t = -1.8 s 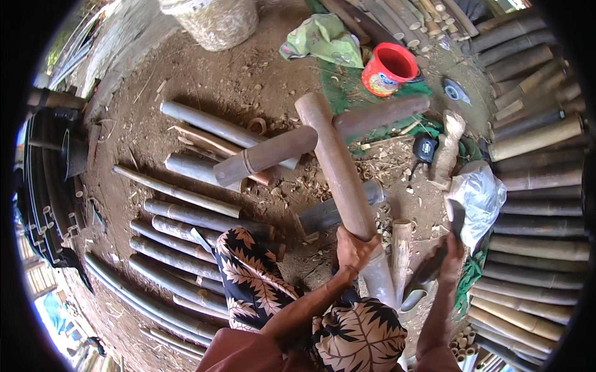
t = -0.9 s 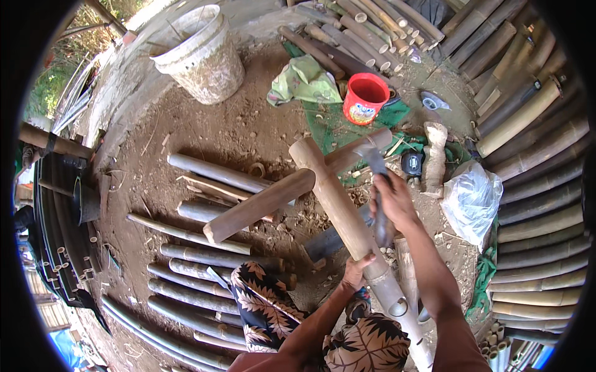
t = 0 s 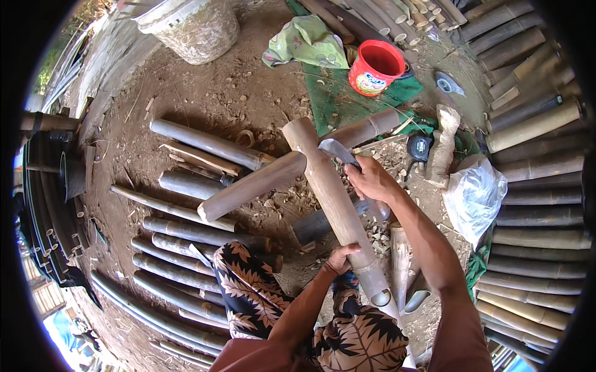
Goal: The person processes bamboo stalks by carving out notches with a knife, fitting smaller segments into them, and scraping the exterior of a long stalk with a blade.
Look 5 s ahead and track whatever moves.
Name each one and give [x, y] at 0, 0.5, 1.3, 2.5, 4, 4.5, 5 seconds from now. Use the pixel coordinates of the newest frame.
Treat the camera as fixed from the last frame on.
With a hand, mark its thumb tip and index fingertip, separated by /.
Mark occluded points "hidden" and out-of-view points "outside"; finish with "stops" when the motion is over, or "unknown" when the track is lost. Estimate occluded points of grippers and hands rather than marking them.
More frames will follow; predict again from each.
long tan bamboo pole with notches: [361, 256] [364, 261] [426, 261] [366, 217] [359, 263] [349, 261] [343, 263]
short brown bamboo tube: [300, 164] [300, 159] hidden hidden [166, 221] stops
broad knife with dark handle: [356, 172] [404, 183] hidden [405, 189] [405, 189] [405, 189] [411, 192]
right hand: [345, 166]/[346, 170] [401, 194]/[407, 174] [412, 284]/[453, 251] [379, 263]/[402, 241] [403, 343]/[412, 340] [427, 318]/[434, 314] [425, 206]/[434, 191]

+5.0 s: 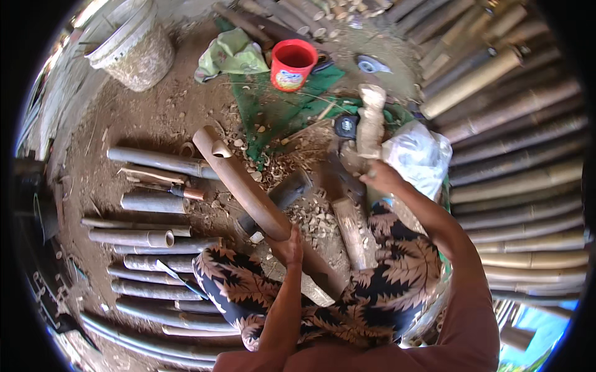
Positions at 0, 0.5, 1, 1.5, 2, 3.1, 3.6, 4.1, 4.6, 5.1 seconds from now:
long tan bamboo pole with notches: [296, 249] [287, 241] [323, 272] [328, 275] [313, 257] [337, 286] outside outside outside [390, 369]
broad knife with dark handle: [346, 169] [299, 130] [277, 106] [270, 120] [290, 112] [290, 112] [290, 112] [290, 112] hidden hidden
short tan wooden log: [352, 234] [352, 234] [352, 234] [352, 234] [356, 228] [314, 114] stops
short blue-gray bamboo segment: [279, 198] [279, 198] [279, 198] [279, 198] [279, 198] [279, 198] [279, 198] [261, 208] [234, 120] [246, 93]
left hand: [293, 226]/[265, 228] [295, 232]/[268, 240] [288, 210]/[257, 230] [364, 289]/[335, 307] [376, 302]/[355, 313] [367, 304]/[349, 313] outside outside unknown
right hand: [363, 179]/[370, 163] [313, 141]/[309, 128] [290, 106]/[278, 97] [292, 123]/[283, 114] [353, 201]/[341, 213] [323, 126]/[299, 119] [232, 241]/[207, 256] [292, 197]/[264, 179] [248, 133]/[250, 126] [240, 121]/[224, 105]

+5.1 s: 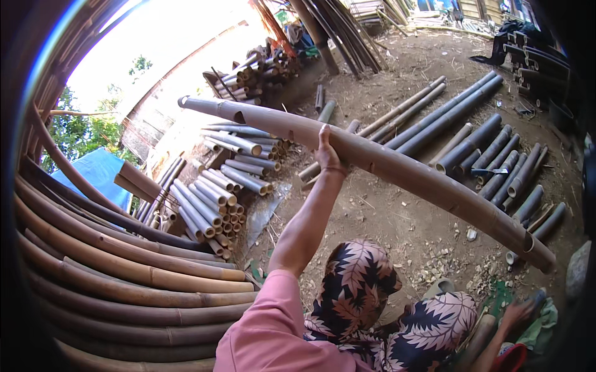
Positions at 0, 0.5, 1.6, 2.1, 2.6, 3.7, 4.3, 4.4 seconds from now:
long tan bamboo pole with notches: [363, 153] [390, 215] [432, 241] [421, 232] [421, 237] [407, 237] [421, 238] [421, 237]
long dark gray bamboo pole: [449, 118] [449, 118] [449, 118] [449, 118] [441, 126] [436, 136] stops
left hand: [323, 126]/[335, 123] [385, 200]/[390, 213] [392, 239]/[400, 225] [399, 190]/[394, 175] [386, 186]/[381, 170] [380, 177]/[373, 175] stops
right hand: [518, 298]/[533, 295] [455, 255]/[458, 230] [458, 251]/[456, 238] [463, 254]/[464, 233] stops

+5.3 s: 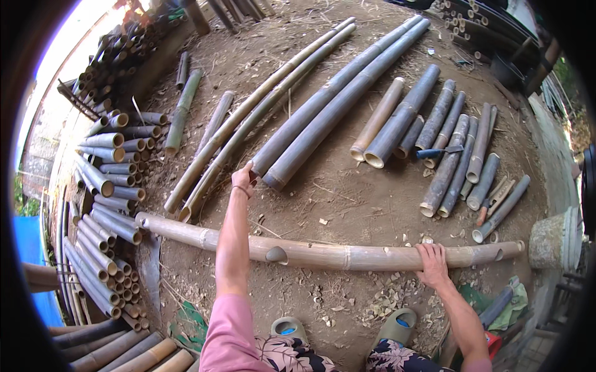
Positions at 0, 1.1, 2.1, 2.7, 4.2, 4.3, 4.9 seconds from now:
long tan bamboo pole with notches: [331, 257] [348, 249] [402, 267] [402, 267] [402, 267] [402, 267] [402, 255]
long gray bamboo pole: [328, 90] [361, 85] [453, 322] [474, 299] [365, 294] [372, 298] [390, 288]
left hand: [250, 161]/[250, 167] [292, 180]/[271, 168] [432, 193]/[438, 203] [447, 316]/[465, 282] [182, 285]/[170, 286] [191, 283]/[169, 283] [377, 264]/[381, 233]
right hand: [418, 272]/[418, 245] [412, 259]/[415, 235] outside [505, 365]/[507, 337] [419, 293]/[404, 292] [422, 295]/[408, 295] outside/[449, 369]

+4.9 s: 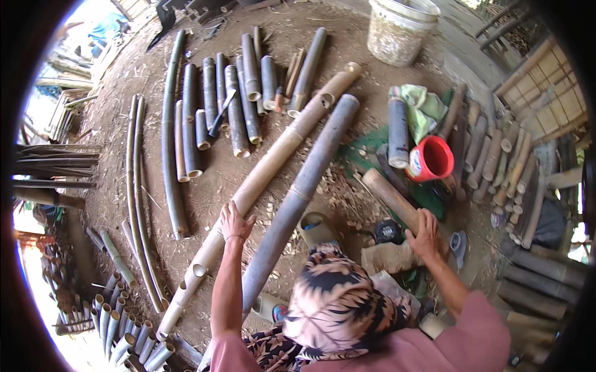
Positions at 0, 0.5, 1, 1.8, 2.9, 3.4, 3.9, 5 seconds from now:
long tan bamboo pole with notches: [244, 200] [247, 196] [204, 177] [211, 180] [263, 231] [282, 215] stops
long gray bamboo pole: [284, 219] [302, 218] [300, 219] [292, 210] [298, 261] [312, 204] [297, 211] [283, 244]
left hand: [254, 217]/[231, 201] [241, 211]/[230, 195] [204, 187]/[188, 170] [208, 192]/[193, 172] [284, 209]/[261, 190] [266, 289]/[251, 268] [260, 268]/[264, 253] [278, 264]/[267, 245]
right hand: [405, 233]/[422, 209] [314, 184]/[312, 189] [312, 182]/[310, 188] [303, 177]/[303, 182] [359, 147]/[350, 152] [344, 140]/[349, 146] [333, 159]/[323, 163] [333, 179]/[315, 183]

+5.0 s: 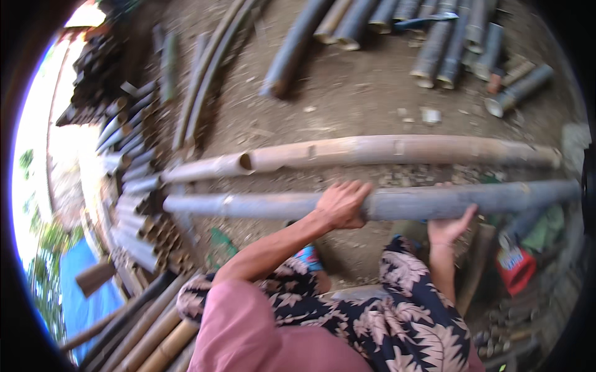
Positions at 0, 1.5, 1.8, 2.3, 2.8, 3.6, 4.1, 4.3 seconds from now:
long gray bamboo pole: [382, 204] [449, 156] [458, 141] [494, 170] hidden [496, 144] [434, 119] [432, 133]
left hand: [359, 218]/[367, 190] [278, 218]/[276, 183] [382, 205]/[382, 137] [333, 263]/[341, 232] [578, 166]/[578, 202] [324, 238]/[342, 214] [192, 225]/[194, 194] [310, 176]/[299, 114]
right hand: [476, 207]/[457, 185] [500, 151]/[480, 141] [497, 125]/[475, 114] [561, 133]/[549, 120] unknown

